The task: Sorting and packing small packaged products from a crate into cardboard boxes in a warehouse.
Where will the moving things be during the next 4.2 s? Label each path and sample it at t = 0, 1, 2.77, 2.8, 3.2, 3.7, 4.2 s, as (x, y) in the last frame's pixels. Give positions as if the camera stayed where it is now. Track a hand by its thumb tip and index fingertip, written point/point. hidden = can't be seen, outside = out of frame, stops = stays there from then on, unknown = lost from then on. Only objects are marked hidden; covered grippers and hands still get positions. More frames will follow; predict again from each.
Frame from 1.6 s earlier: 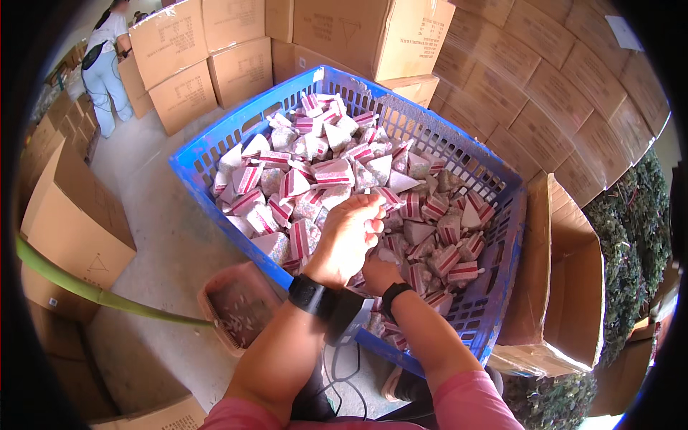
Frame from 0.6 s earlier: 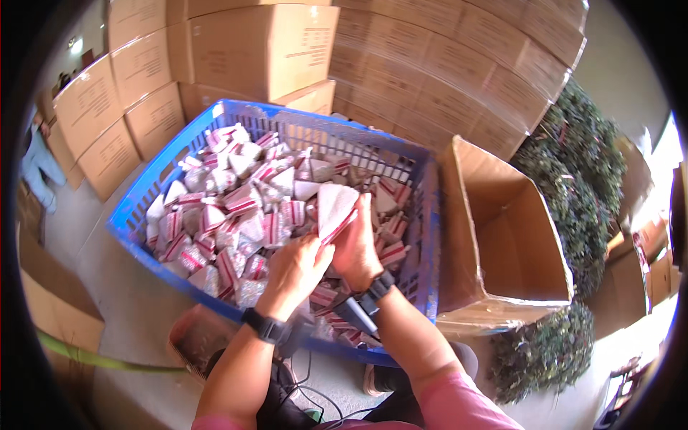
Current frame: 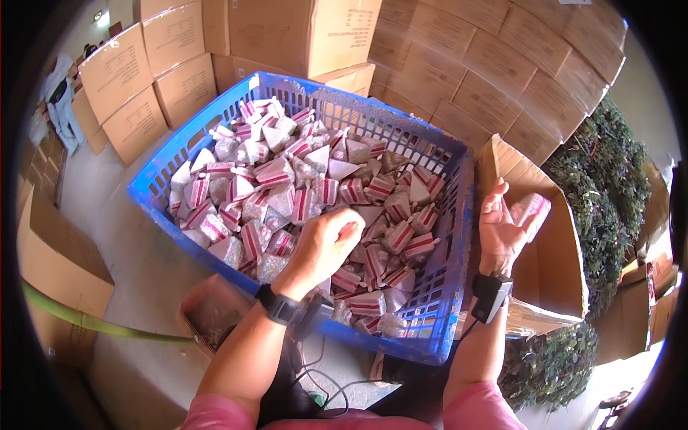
wrapped cake-slice ornament: hidden hidden (397, 240) (396, 237) (521, 217) hidden hidden
left hand: (359, 227)/(359, 224) (385, 216)/(374, 219) (365, 212)/(372, 233) (360, 206)/(370, 230) (330, 195)/(342, 205) (184, 224)/(192, 218) (186, 334)/(188, 337)
right hand: (538, 209)/(514, 184) (290, 293)/(280, 272) (415, 215)/(395, 217) (417, 214)/(396, 215) (535, 218)/(501, 185) (403, 216)/(391, 220) (355, 260)/(352, 261)

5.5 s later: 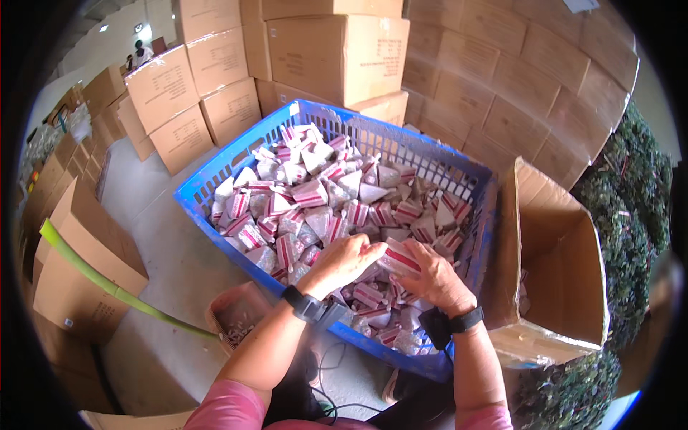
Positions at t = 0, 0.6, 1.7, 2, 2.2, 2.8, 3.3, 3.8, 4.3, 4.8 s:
wrapped cake-slice ornament: hidden hidden (361, 260) (381, 248) (381, 253) (539, 229) hidden hidden hidden hidden
wrapped cake-slice ornament: hidden hidden hidden hidden hidden (365, 267) (365, 267) (363, 265) (392, 207) (371, 213)
left hand: (377, 243)/(359, 250) (396, 238)/(389, 253) (320, 218)/(318, 222) (356, 229)/(347, 244) (363, 229)/(358, 245) (320, 206)/(329, 207) (308, 202)/(319, 205) (321, 210)/(326, 214) (371, 228)/(374, 242) (368, 222)/(369, 235)
right hand: (405, 279)/(409, 242) (382, 269)/(395, 241) (377, 272)/(380, 253) (400, 269)/(402, 232) (388, 275)/(402, 240) (568, 238)/(549, 211) (348, 229)/(355, 214) (367, 270)/(374, 263) (397, 221)/(379, 212) (394, 201)/(374, 202)

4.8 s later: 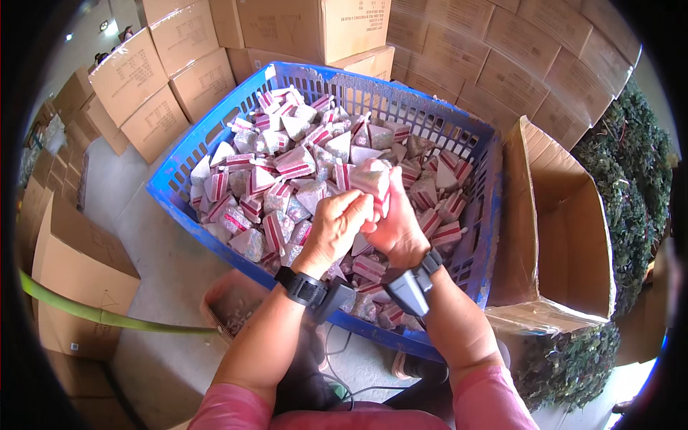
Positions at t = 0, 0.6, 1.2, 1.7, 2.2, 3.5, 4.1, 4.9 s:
wrapped cake-slice ornament: (371, 184) (574, 214) hidden hidden hidden hidden hidden hidden
wrapped cake-slice ornament: hidden hidden (330, 253) (311, 257) (370, 208) hidden hidden hidden
wrapped cake-slice ornament: hidden hidden hidden hidden (354, 280) (354, 280) (352, 266) (366, 218)
left hand: (368, 196)/(370, 210) (308, 186)/(317, 189) (319, 182)/(329, 184) (312, 186)/(318, 189) (330, 194)/(331, 203) (309, 175)/(322, 177) (314, 176)/(322, 189) (319, 171)/(325, 204)
right hand: (396, 168)/(372, 170) (530, 169)/(487, 129) (308, 286)/(310, 242) (326, 268)/(334, 238) (381, 194)/(372, 195) (366, 215)/(365, 208) (362, 280)/(361, 252) (386, 217)/(387, 198)

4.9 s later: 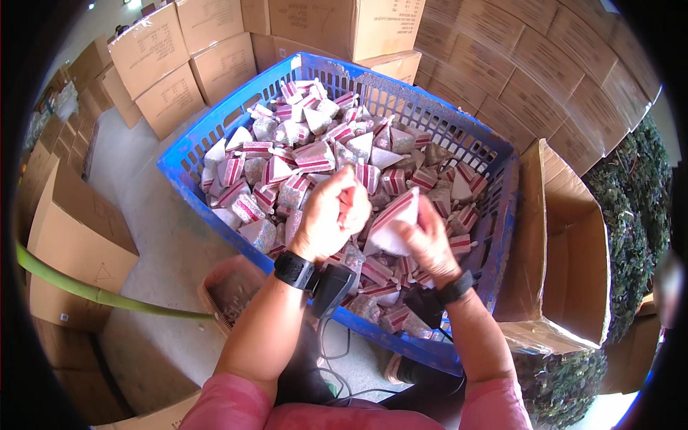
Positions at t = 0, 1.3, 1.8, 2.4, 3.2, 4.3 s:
wrapped cake-slice ornament: hidden (371, 225) (453, 194) hidden hidden hidden
wrapped cake-slice ornament: hidden hidden hidden hidden (394, 243) (559, 261)
left hand: (345, 169)/(347, 203) (351, 205)/(342, 222) (339, 170)/(336, 206) (314, 170)/(327, 187) (378, 235)/(364, 234) (335, 172)/(349, 187)
right hand: (406, 222)/(406, 203) (387, 244)/(379, 202) (457, 203)/(459, 183) (360, 253)/(351, 230) (400, 250)/(398, 226) (539, 213)/(502, 173)

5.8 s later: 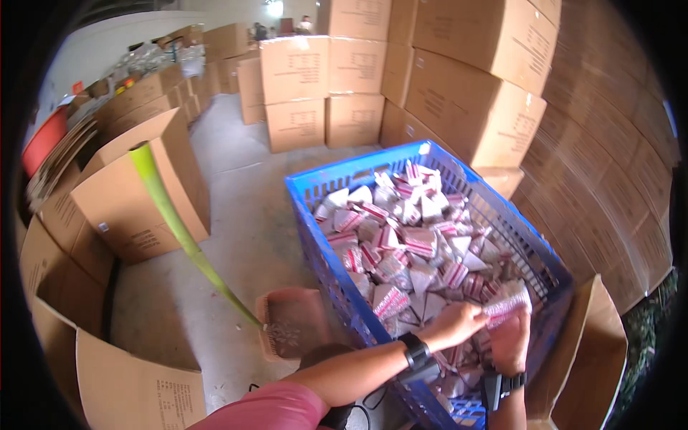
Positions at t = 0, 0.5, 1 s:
wrapped cake-slice ornament: (506, 303) (502, 317) hidden
left hand: (487, 317)/(476, 322) (487, 344)/(482, 338) (465, 282)/(467, 288)
right hand: (527, 304)/(510, 291) (532, 305)/(507, 301) (572, 320)/(555, 307)

